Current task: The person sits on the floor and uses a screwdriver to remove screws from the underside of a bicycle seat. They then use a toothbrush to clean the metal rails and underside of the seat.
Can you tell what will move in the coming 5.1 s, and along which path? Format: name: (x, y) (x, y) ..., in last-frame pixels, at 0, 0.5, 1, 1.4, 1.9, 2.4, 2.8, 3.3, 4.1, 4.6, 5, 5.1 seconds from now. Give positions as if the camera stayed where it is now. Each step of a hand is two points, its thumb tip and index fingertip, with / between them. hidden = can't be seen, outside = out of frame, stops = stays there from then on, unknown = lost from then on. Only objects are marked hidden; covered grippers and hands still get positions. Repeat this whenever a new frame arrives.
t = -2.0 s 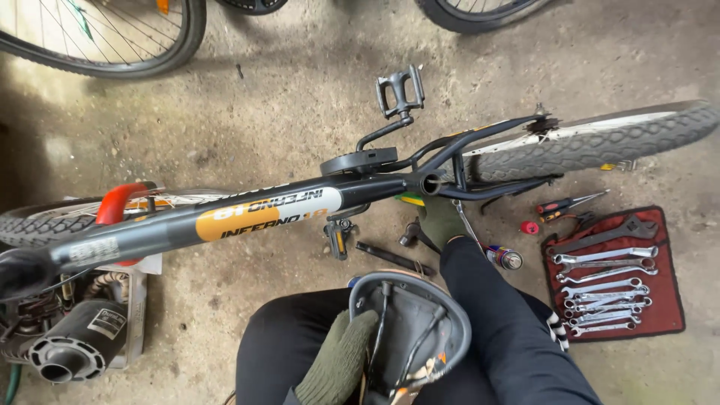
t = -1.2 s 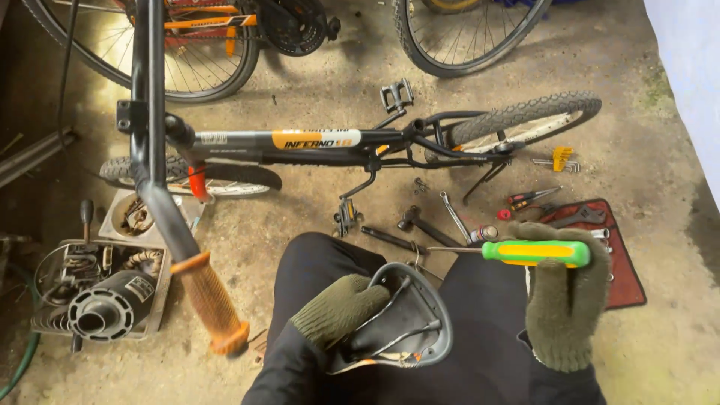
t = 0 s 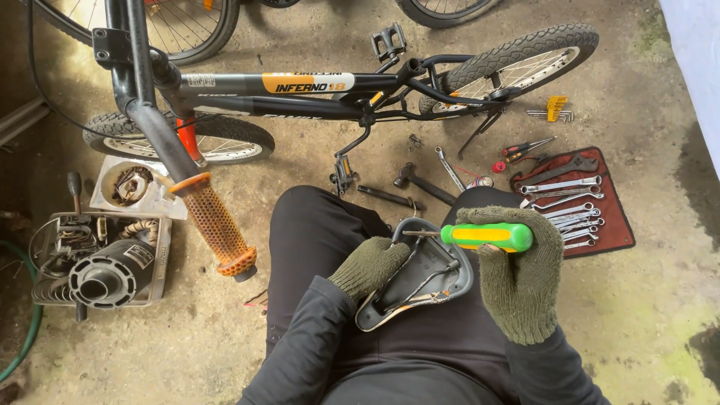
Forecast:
green and yellow screwdriver: (472, 235) (468, 233) (466, 234) (463, 235) (456, 234) (452, 237) (454, 235) (451, 234) (456, 224) (451, 226) stops
right hand: (475, 240)/(490, 216) (469, 237)/(476, 214) (472, 239)/(500, 210) (463, 241)/(473, 217) (457, 239)/(502, 200) (454, 247)/(476, 212) (459, 244)/(478, 208) (458, 246)/(463, 208) (461, 230)/(474, 191) (449, 231)/(460, 201) (444, 233)/(463, 202) (441, 235)/(455, 201)

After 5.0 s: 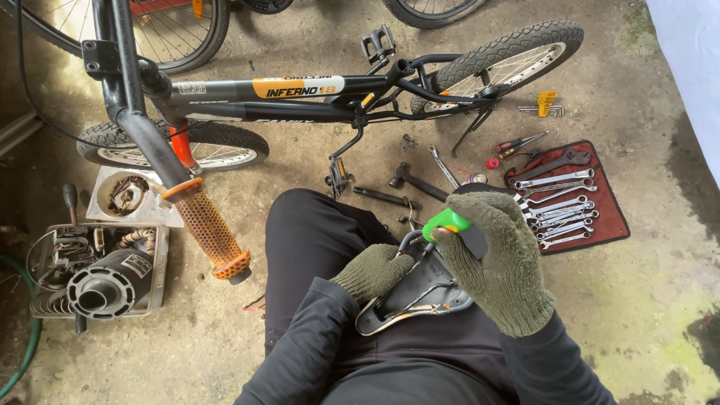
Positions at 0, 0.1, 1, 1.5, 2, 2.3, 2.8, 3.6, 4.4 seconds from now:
right hand: (435, 233)/(451, 201) (433, 235)/(443, 200) (435, 227)/(445, 194) (435, 228)/(442, 191) (439, 228)/(442, 185) (425, 222)/(445, 193) (425, 221)/(440, 192) (428, 223)/(446, 194) (434, 223)/(450, 191)

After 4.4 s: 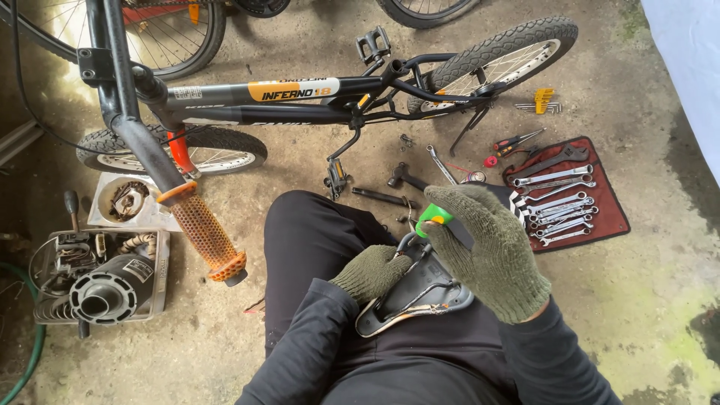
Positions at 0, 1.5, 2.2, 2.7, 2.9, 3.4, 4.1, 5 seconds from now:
black and grey bicycle seat: (421, 285) (421, 284) (427, 288) (460, 321) (460, 334) (426, 340) (387, 346) (356, 307)
green and yellow screwdriver: (431, 219) (432, 220) (440, 226) (510, 281) (527, 299) (497, 360) (393, 326) (334, 282)
left hand: (407, 262)/(398, 275) (408, 261)/(394, 275) (414, 262)/(400, 278) (443, 297)/(432, 302) (447, 312)/(438, 307) (416, 316)/(401, 307) (359, 329)/(351, 325) (336, 287)/(331, 291)
right hand: (427, 220)/(441, 188) (423, 220)/(441, 195) (448, 234)/(446, 192) (520, 301)/(540, 248) (528, 319)/(564, 277) (476, 353)/(564, 377) (408, 330)/(406, 307) (345, 291)/(335, 258)

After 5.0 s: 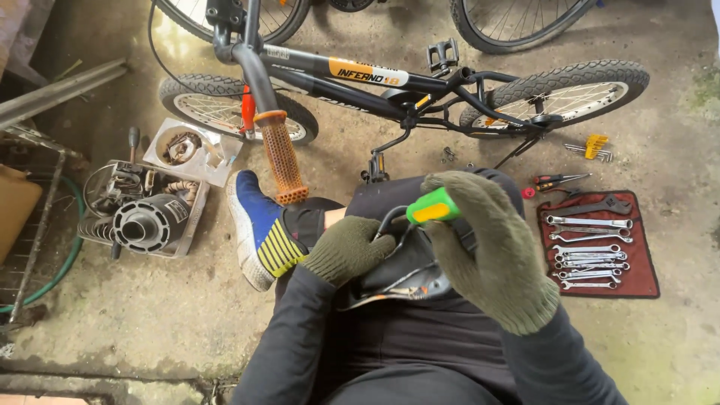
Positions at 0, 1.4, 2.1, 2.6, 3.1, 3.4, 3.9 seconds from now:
black and grey bicycle seat: (402, 268) (455, 241) (452, 245) (453, 240) stops
green and yellow screwdriver: (426, 210) (489, 159) (448, 153) (451, 141) (458, 142) stops
left hand: (389, 244)/(378, 250) (441, 215)/(423, 223) (448, 208)/(431, 208) (439, 214)/(427, 218) stops
right hand: (428, 226)/(441, 183) (480, 175)/(507, 125) (437, 175)/(434, 118) (445, 166)/(442, 97) (454, 163)/(453, 88) (454, 164)/(455, 89) (457, 167)/(457, 97)

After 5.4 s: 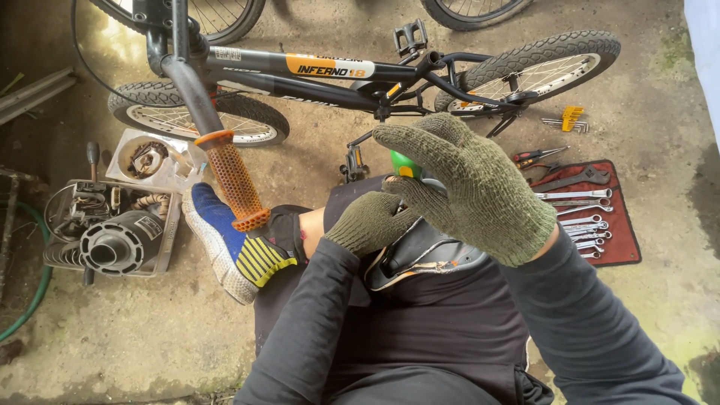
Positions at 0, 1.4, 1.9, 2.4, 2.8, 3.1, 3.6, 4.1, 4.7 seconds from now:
green and yellow screwdriver: (405, 165) (398, 158) (394, 156) (391, 157) (391, 156) (390, 160) (397, 157) (393, 155) (394, 151)
right hand: (391, 188)/(381, 136) (388, 175)/(369, 130) (387, 168)/(369, 133) (386, 166)/(357, 131) (385, 159)/(357, 129) (373, 163)/(360, 136) (388, 173)/(371, 140) (386, 171)/(371, 127) (392, 163)/(368, 116)

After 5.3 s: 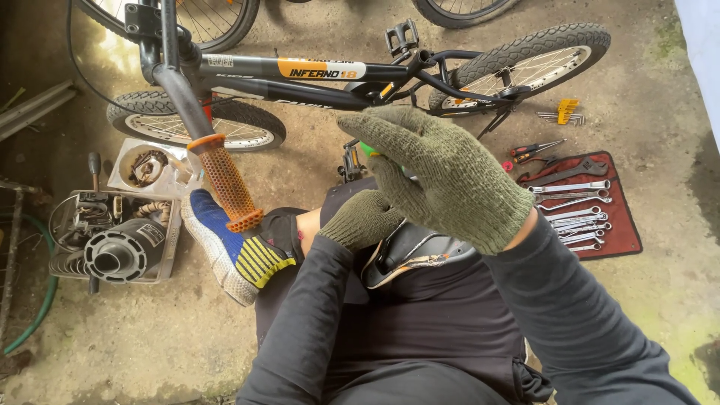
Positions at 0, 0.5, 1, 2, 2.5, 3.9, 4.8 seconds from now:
green and yellow screwdriver: (374, 152) (381, 148) (403, 141) (419, 142) (386, 155) (390, 150) (372, 164)
left hand: (405, 209)/(398, 207) (409, 207)/(395, 207) (407, 209)/(396, 215) (408, 210)/(391, 221) (406, 208)/(402, 204) (406, 205)/(397, 204) (405, 207)/(393, 203)
right hand: (374, 161)/(345, 123) (376, 155)/(363, 114) (395, 149)/(382, 101) (396, 150)/(397, 115) (379, 182)/(360, 125) (379, 160)/(367, 115) (366, 181)/(341, 145)

